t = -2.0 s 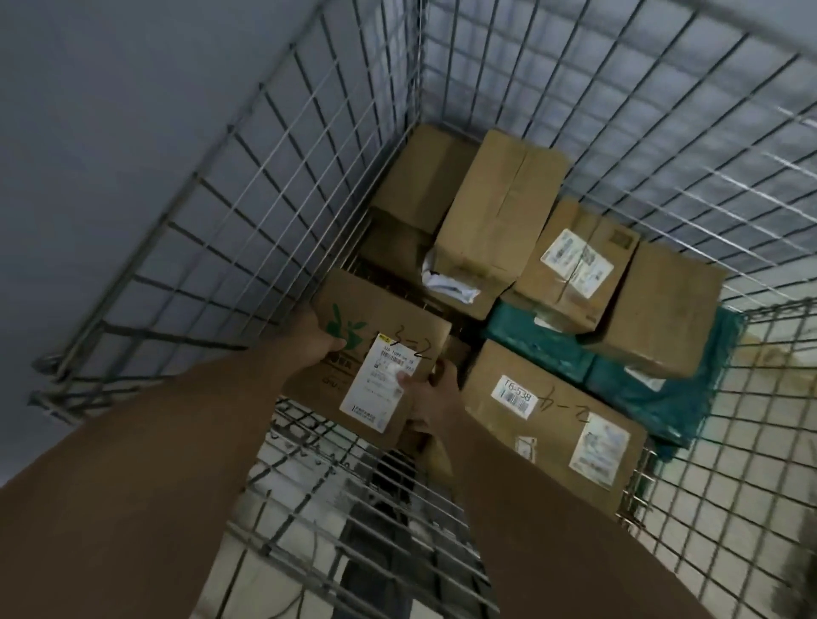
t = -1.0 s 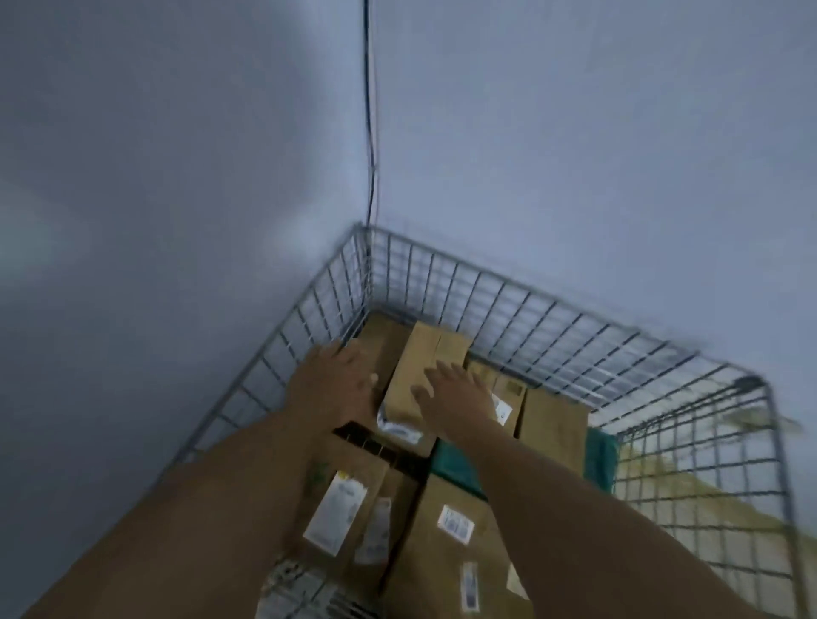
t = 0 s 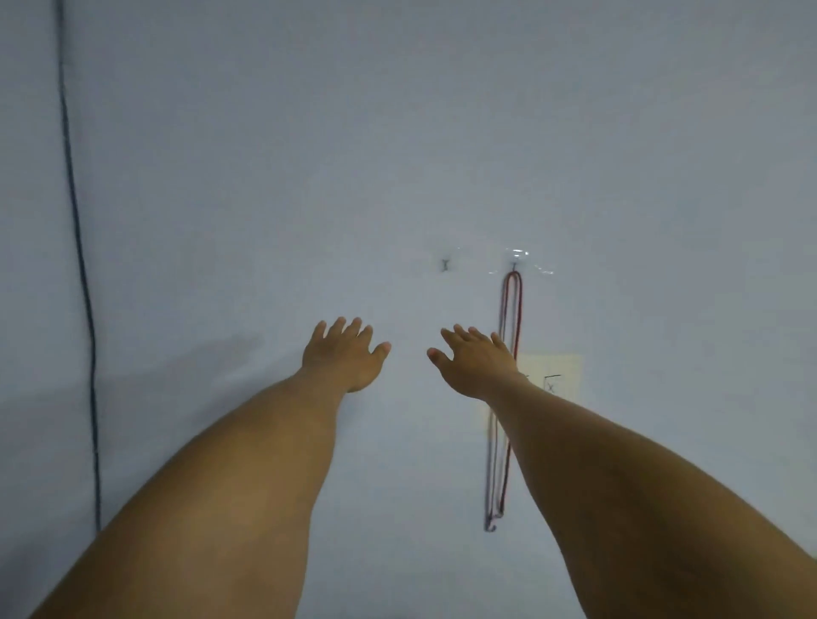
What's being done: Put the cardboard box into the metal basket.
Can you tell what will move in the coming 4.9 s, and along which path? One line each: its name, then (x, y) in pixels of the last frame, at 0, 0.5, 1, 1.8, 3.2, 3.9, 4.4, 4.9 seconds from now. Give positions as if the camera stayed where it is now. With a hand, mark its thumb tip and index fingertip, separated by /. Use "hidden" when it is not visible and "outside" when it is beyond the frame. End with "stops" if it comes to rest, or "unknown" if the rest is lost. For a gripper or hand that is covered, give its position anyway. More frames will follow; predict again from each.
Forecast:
flat cardboard box marked 4-4: hidden hidden hidden outside outside (751, 579) (816, 373) (723, 320)
left hand: (385, 340)/(368, 321) (646, 347)/(611, 325) (751, 363)/(707, 343) (679, 504)/(648, 492) outside (683, 589)/(648, 573) (685, 369)/(653, 352) (609, 317)/(572, 294)
right hand: (433, 346)/(446, 325) (752, 344)/(756, 321) outside (724, 498)/(720, 486) outside (714, 592)/(707, 575) (719, 368)/(711, 352) (647, 317)/(638, 298)

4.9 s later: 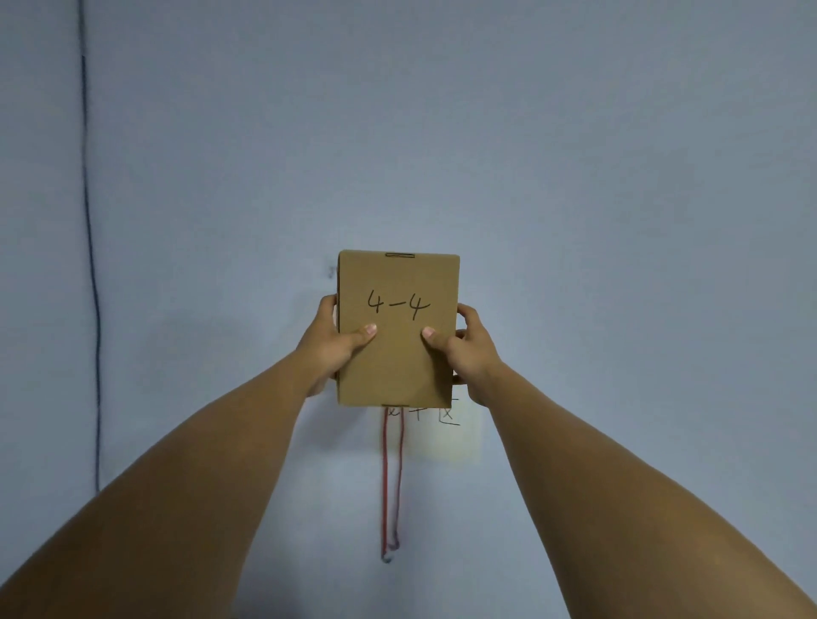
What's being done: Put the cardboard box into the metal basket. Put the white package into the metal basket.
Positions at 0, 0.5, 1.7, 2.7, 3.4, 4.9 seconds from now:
flat cardboard box marked 4-4: (398, 328) (77, 364) outside outside stops
left hand: (376, 324)/(351, 298) (79, 363)/(52, 341) outside outside (118, 394)/(123, 376) (591, 500)/(567, 470)
right hand: (426, 328)/(444, 307) (140, 360)/(171, 338) outside outside (161, 385)/(189, 371) (671, 505)/(685, 481)

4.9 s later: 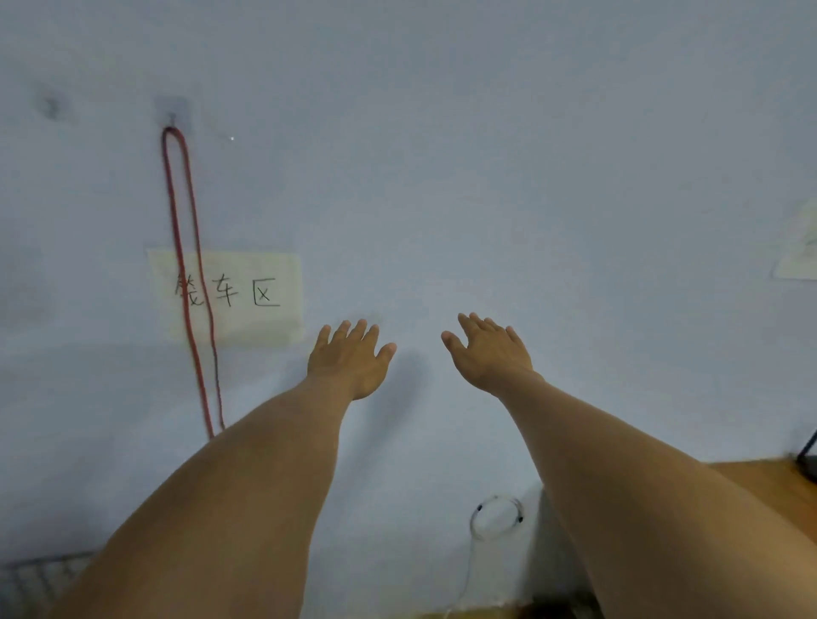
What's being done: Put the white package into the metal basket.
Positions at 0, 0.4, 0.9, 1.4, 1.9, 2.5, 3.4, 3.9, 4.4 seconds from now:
white plastic package with yellow sticker: hidden outside outside outside outside (448, 451) (179, 211) outside outside
left hand: (389, 341)/(373, 321) (396, 512)/(381, 499) outside outside outside (430, 462)/(417, 436) (118, 233)/(81, 168) outside outside
right hand: (449, 331)/(464, 313) (465, 506)/(479, 495) outside outside outside (471, 458)/(482, 430) (236, 224)/(274, 177) outside outside

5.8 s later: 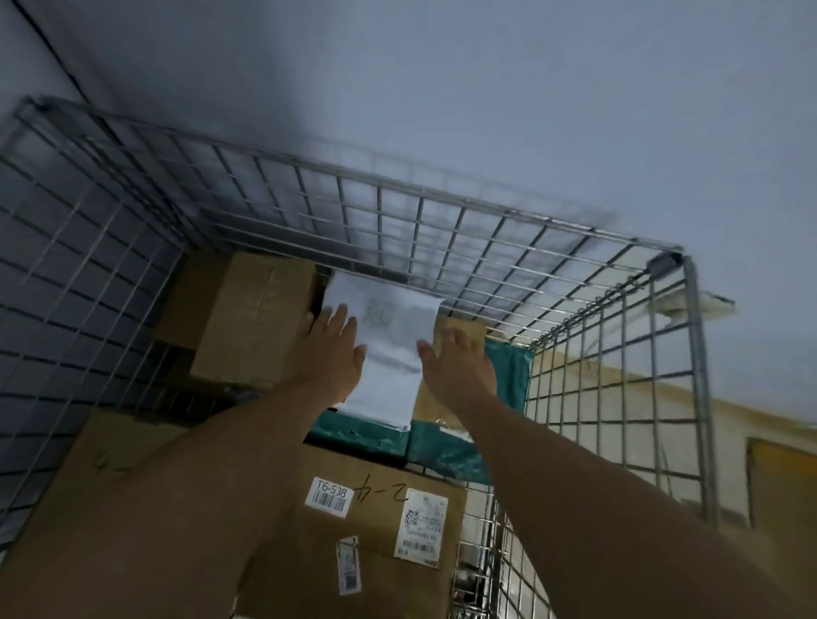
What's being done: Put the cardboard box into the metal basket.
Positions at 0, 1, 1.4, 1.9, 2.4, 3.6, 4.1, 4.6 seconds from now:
flat cardboard box with handwritten characters: hidden hidden hidden hidden hidden (746, 583) (793, 581) outside

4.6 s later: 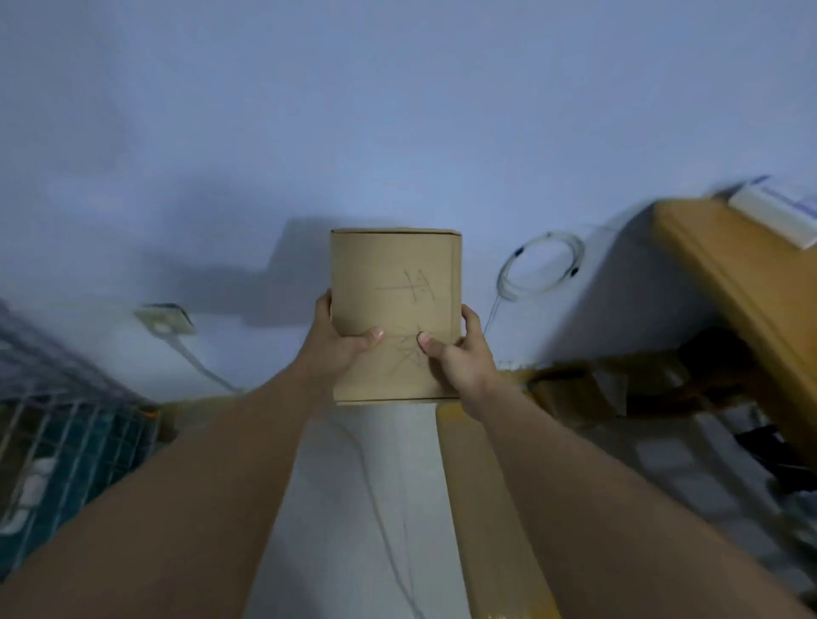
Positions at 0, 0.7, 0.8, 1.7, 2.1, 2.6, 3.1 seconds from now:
flat cardboard box with handwritten characters: (397, 315) hidden hidden hidden hidden outside outside

